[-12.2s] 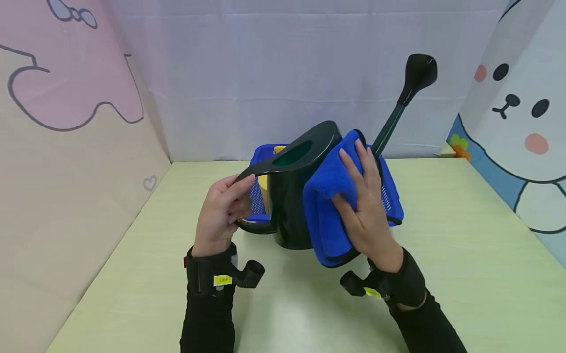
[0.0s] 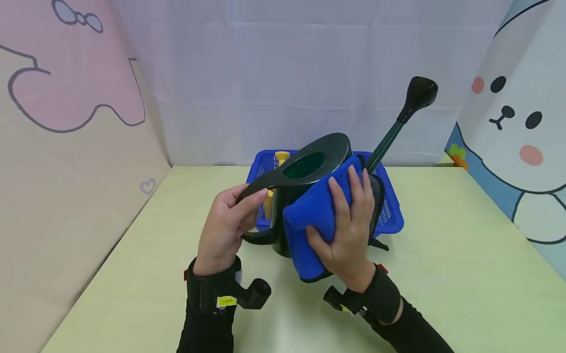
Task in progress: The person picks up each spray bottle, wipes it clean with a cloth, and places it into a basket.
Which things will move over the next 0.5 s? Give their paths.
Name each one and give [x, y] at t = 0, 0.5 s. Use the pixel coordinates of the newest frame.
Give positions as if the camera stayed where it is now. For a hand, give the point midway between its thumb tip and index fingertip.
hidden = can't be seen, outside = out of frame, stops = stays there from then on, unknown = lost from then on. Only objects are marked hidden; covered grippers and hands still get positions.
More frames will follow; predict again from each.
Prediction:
blue cloth: [328, 216] [316, 232]
right hand: [318, 205] [281, 238]

